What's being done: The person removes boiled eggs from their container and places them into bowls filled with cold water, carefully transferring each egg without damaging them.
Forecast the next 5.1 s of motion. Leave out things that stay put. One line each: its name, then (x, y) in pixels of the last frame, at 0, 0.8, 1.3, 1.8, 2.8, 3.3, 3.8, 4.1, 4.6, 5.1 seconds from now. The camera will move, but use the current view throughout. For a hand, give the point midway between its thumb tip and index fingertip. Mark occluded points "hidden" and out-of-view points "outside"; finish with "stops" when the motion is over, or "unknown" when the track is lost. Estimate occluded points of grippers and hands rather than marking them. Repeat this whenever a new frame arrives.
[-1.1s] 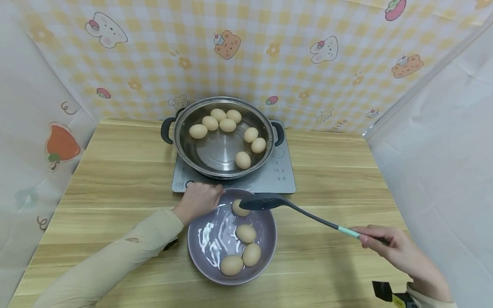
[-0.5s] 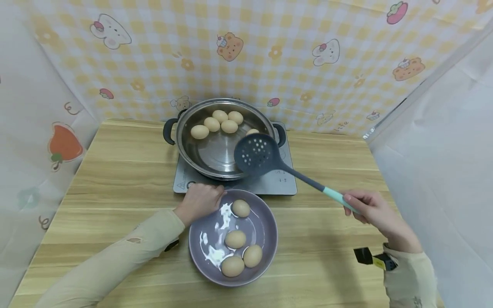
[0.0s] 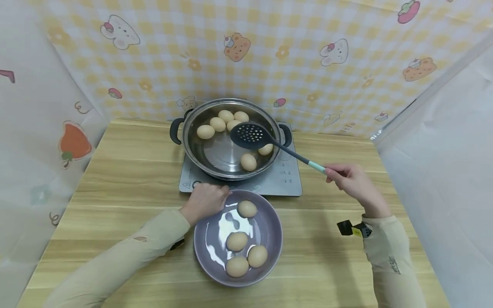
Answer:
dark slotted spoon with mint handle: (277, 145) (272, 165) (264, 169) (262, 171) (280, 167) (299, 189) (304, 210) (298, 218) (297, 220) (299, 209)
light brown egg: (248, 162) (244, 169) (237, 170) (229, 166) (243, 159) (260, 183) (266, 209) (263, 220) (259, 229) (261, 225)
right hand: (322, 170) (317, 180) (305, 186) (303, 190) (329, 195) (358, 225) (358, 241) (353, 244) (350, 244) (352, 233)

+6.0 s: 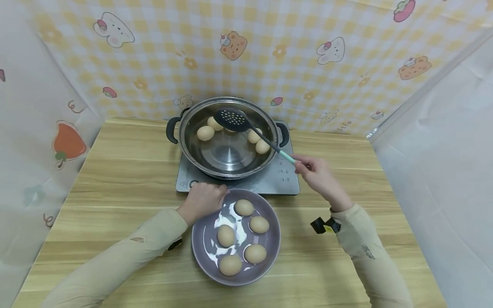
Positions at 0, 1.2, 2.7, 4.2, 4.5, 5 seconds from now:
dark slotted spoon with mint handle: (260, 134) (234, 154) (268, 168) (290, 214) (288, 219) (291, 203)
light brown egg: (206, 133) (199, 155) (230, 159) (253, 217) (251, 229) (232, 218)
right hand: (290, 161) (267, 176) (307, 190) (341, 238) (339, 240) (345, 224)

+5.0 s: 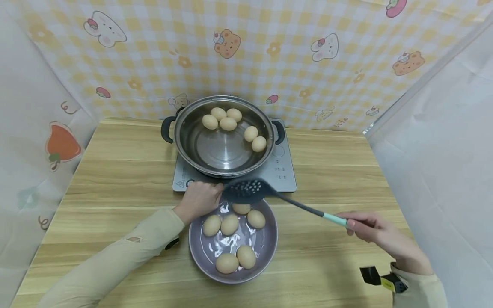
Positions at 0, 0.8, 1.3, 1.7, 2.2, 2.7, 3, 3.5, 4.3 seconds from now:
dark slotted spoon with mint handle: (287, 200) (274, 127) (263, 150) (259, 163) (256, 169) (245, 168) (246, 168) (260, 163) (280, 187)
light brown egg: (250, 133) (250, 133) (240, 153) (234, 166) (223, 168) (213, 161) (214, 160) (233, 152) (250, 183)
light brown egg: (259, 144) (259, 144) (255, 152) (251, 157) (252, 151) stops
right hand: (341, 220) (308, 154) (298, 169) (298, 182) (296, 189) (283, 190) (286, 188) (298, 185) (333, 215)

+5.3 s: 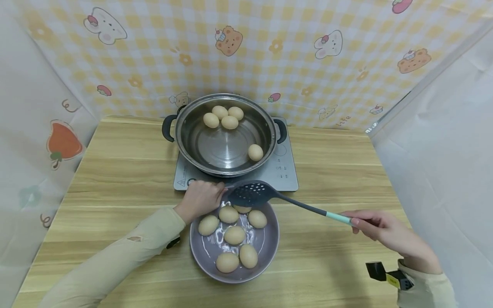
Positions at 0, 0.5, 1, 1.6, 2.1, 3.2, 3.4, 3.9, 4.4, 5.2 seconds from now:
dark slotted spoon with mint handle: (290, 200) (287, 152) (280, 150) (262, 165) (252, 165) (267, 166) (276, 172) (293, 205) (291, 210) (287, 146)
light brown egg: (255, 152) (255, 152) (251, 154) (233, 166) (219, 166) (227, 159) (236, 168) (254, 210) (253, 225) (252, 235)
right hand: (345, 220) (336, 184) (320, 170) (304, 184) (292, 186) (312, 190) (327, 201) (347, 226) (345, 228) (326, 180)

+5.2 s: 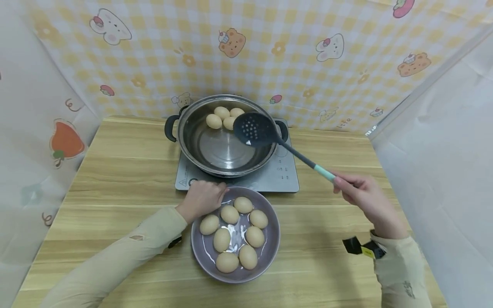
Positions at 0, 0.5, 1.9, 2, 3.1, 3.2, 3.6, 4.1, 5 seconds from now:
dark slotted spoon with mint handle: (289, 147) (271, 127) (238, 161) (240, 163) (260, 164) (263, 165) (283, 183) (284, 212) (283, 178)
light brown egg: (230, 123) (230, 123) (212, 163) (215, 164) (227, 157) (230, 157) (247, 181) (247, 218) (240, 235)
right hand: (328, 180) (299, 152) (274, 183) (275, 185) (305, 190) (311, 193) (336, 211) (339, 234) (335, 208)

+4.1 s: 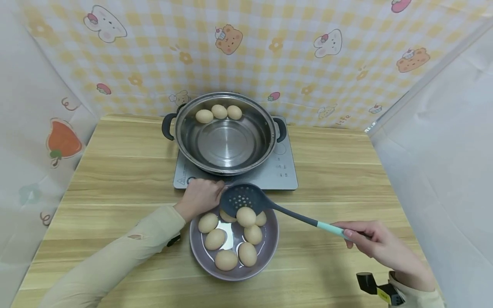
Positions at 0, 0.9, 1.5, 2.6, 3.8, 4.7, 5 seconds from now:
dark slotted spoon with mint handle: (283, 210) (281, 176) (278, 123) (243, 146) (237, 165) (245, 163) (256, 161)
light brown egg: (246, 216) (238, 234) stops
light brown egg: (234, 112) (234, 112) (234, 112) (201, 142) (201, 156) (211, 152) (221, 149)
right hand: (338, 231) (334, 205) (302, 150) (275, 169) (269, 192) (279, 186) (294, 186)

